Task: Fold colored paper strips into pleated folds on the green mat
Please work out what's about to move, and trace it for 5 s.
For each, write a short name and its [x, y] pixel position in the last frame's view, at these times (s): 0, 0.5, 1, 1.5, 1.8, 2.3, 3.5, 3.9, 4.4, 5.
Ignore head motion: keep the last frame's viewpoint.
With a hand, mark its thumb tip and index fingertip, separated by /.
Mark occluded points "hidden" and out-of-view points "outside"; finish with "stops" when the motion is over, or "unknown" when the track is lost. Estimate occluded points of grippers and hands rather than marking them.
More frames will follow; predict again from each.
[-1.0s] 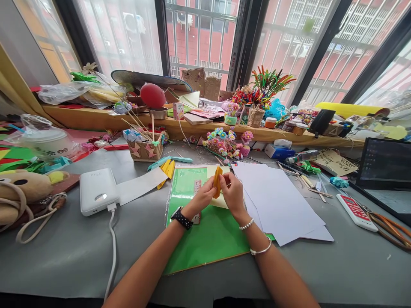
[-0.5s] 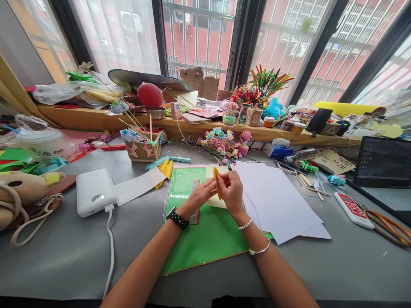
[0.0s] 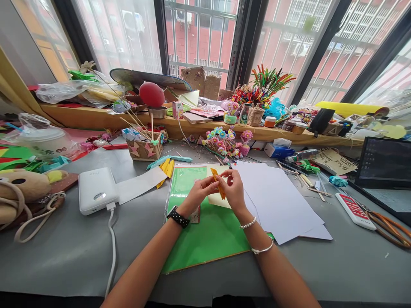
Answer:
folded yellow paper strip: hidden hidden [166, 165] [191, 159] [217, 172] hidden hidden hidden hidden hidden
left hand: [221, 183]/[226, 178] [220, 185]/[225, 183] [174, 175]/[173, 170] [188, 168]/[190, 166] [212, 181]/[215, 179] [217, 186]/[219, 182] [218, 185]/[220, 179] [216, 185]/[217, 184] [169, 171]/[165, 165] [168, 170]/[167, 169]
right hand: [218, 176]/[222, 176] [218, 179]/[215, 179] [221, 176]/[219, 175] [222, 175]/[219, 175] [220, 176]/[216, 175] [221, 175]/[220, 175] [220, 177]/[219, 176] [217, 179]/[216, 179] stops

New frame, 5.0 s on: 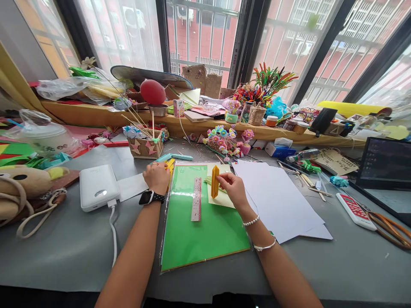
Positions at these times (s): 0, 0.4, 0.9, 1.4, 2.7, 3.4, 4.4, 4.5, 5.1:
folded yellow paper strip: [170, 163] [169, 163] [194, 179] [197, 178] hidden hidden hidden hidden hidden
left hand: [168, 168]/[167, 167] [167, 168]/[165, 165] [187, 180]/[186, 178] [191, 179]/[192, 181] [216, 179]/[213, 177] [216, 181]/[216, 180] [217, 180]/[221, 187] [216, 181]/[219, 188] [214, 181]/[213, 190]
right hand: [218, 177]/[216, 178] [217, 177]/[216, 178] [220, 175]/[219, 177] [220, 175]/[218, 177] [217, 175]/[215, 177] [218, 175]/[219, 173] [219, 173]/[214, 175] [218, 174]/[212, 171] [216, 178]/[215, 165]

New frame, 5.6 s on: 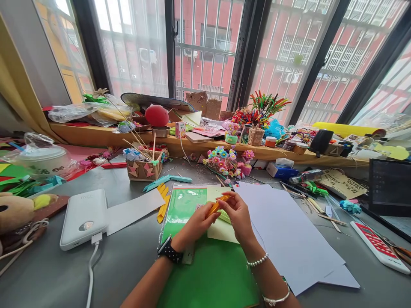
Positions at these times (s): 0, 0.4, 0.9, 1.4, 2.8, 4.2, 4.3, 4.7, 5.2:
left hand: [222, 214]/[221, 214] [215, 207]/[215, 203] [214, 209]/[215, 203] [213, 208]/[213, 201] [210, 205]/[210, 201] [210, 210]/[213, 206] [210, 210]/[213, 206] [211, 211]/[213, 206] [212, 211]/[212, 198]
right hand: [221, 201]/[223, 195] [223, 200]/[221, 198] [222, 201]/[221, 201] [223, 201]/[222, 202] [220, 207]/[220, 203] stops

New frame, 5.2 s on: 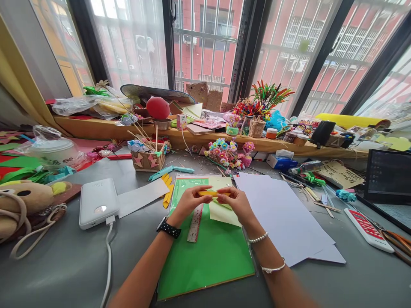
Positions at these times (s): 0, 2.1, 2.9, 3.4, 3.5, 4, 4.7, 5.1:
bundle of folded yellow paper strips: [211, 193] [156, 165] [156, 167] [177, 164] [183, 168] [203, 186] [169, 168] [182, 177]
folded light blue paper strip: hidden [164, 172] [162, 170] [188, 165] [194, 167] [214, 185] stops
folded light blue paper strip: hidden hidden hidden hidden hidden [168, 179] [170, 176] [189, 196]
left hand: [213, 197]/[213, 187] [160, 168]/[156, 170] [159, 172]/[155, 175] [188, 166]/[186, 171] [195, 169]/[194, 174] [212, 185]/[208, 193] [172, 172]/[169, 172] [190, 183]/[185, 189]

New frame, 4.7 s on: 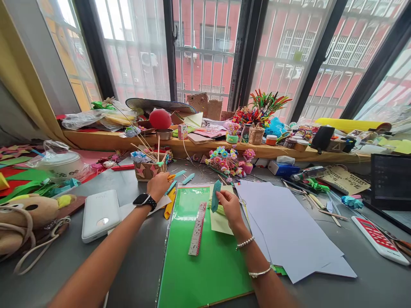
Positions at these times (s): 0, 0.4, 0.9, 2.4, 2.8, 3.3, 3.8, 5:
bundle of folded yellow paper strips: [171, 177] [183, 186] [189, 190] [201, 197] [205, 199] [214, 204] [168, 177] [205, 192]
folded light blue paper strip: [171, 186] [190, 205] [193, 202] [211, 195] hidden hidden hidden hidden
folded light blue paper strip: [180, 174] [180, 174] [180, 174] [180, 174] [180, 174] [180, 174] hidden [215, 199]
left hand: [174, 181]/[171, 181] [191, 192]/[186, 198] [195, 199]/[193, 200] [212, 196]/[213, 193] [212, 197]/[213, 205] [215, 201]/[216, 208] [170, 184]/[168, 185] [215, 192]/[214, 196]

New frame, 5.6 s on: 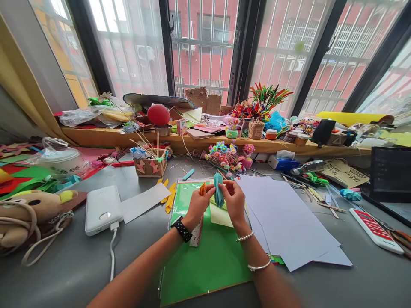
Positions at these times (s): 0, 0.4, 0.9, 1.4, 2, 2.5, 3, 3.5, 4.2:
bundle of folded yellow paper strips: [202, 189] [200, 181] [200, 181] [199, 182] [205, 190] [193, 183] [188, 183] [204, 191] [203, 191]
folded light blue paper strip: [188, 174] [188, 174] [194, 173] [215, 178] [219, 187] [202, 177] [195, 181] [214, 190] [215, 191]
left hand: [218, 188]/[219, 185] [204, 182]/[204, 182] [189, 177]/[191, 178] [213, 185]/[214, 183] [219, 191]/[217, 192] [196, 185]/[192, 185] [198, 185]/[191, 192] [214, 193]/[211, 201] [215, 193]/[209, 201]
right hand: [222, 184]/[223, 183] [223, 184]/[221, 185] [221, 185]/[218, 186] [222, 184]/[220, 185] [225, 183]/[224, 183] [225, 183]/[223, 183] [222, 184]/[220, 185] [218, 186]/[217, 187] [217, 187]/[216, 189]

